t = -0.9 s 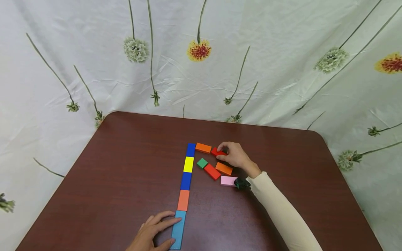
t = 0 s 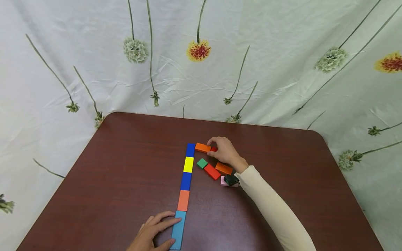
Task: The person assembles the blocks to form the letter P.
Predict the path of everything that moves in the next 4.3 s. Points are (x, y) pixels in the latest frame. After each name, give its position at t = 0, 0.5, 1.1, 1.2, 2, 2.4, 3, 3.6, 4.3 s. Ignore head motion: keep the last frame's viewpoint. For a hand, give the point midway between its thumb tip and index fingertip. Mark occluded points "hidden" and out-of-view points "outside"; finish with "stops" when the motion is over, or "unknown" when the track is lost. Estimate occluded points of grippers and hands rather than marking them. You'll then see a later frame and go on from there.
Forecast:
right hand: (199, 149) (200, 149) (208, 152) (208, 152) (211, 153) (211, 153) (213, 159) (215, 172) (221, 171)

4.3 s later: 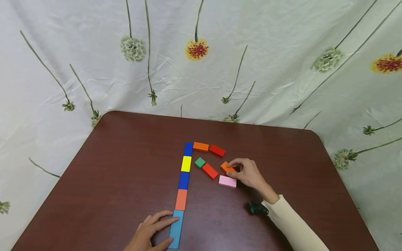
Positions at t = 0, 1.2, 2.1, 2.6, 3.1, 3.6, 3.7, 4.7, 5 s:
right hand: (219, 170) (222, 171) (220, 167) (220, 168) (217, 169) (213, 178) (213, 179) (204, 176) (202, 178)

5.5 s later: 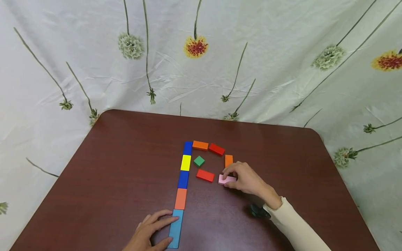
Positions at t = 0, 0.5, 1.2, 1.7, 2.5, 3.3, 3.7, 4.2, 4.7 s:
right hand: (215, 181) (219, 183) (218, 181) (218, 180) (217, 179) (201, 178) (203, 178) (205, 178) (202, 171)

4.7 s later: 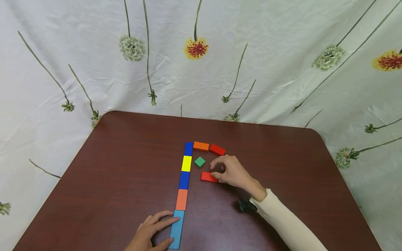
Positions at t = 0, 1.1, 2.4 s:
green square block: (200, 162) (200, 163) (196, 175)
right hand: (203, 172) (189, 165) (187, 177)

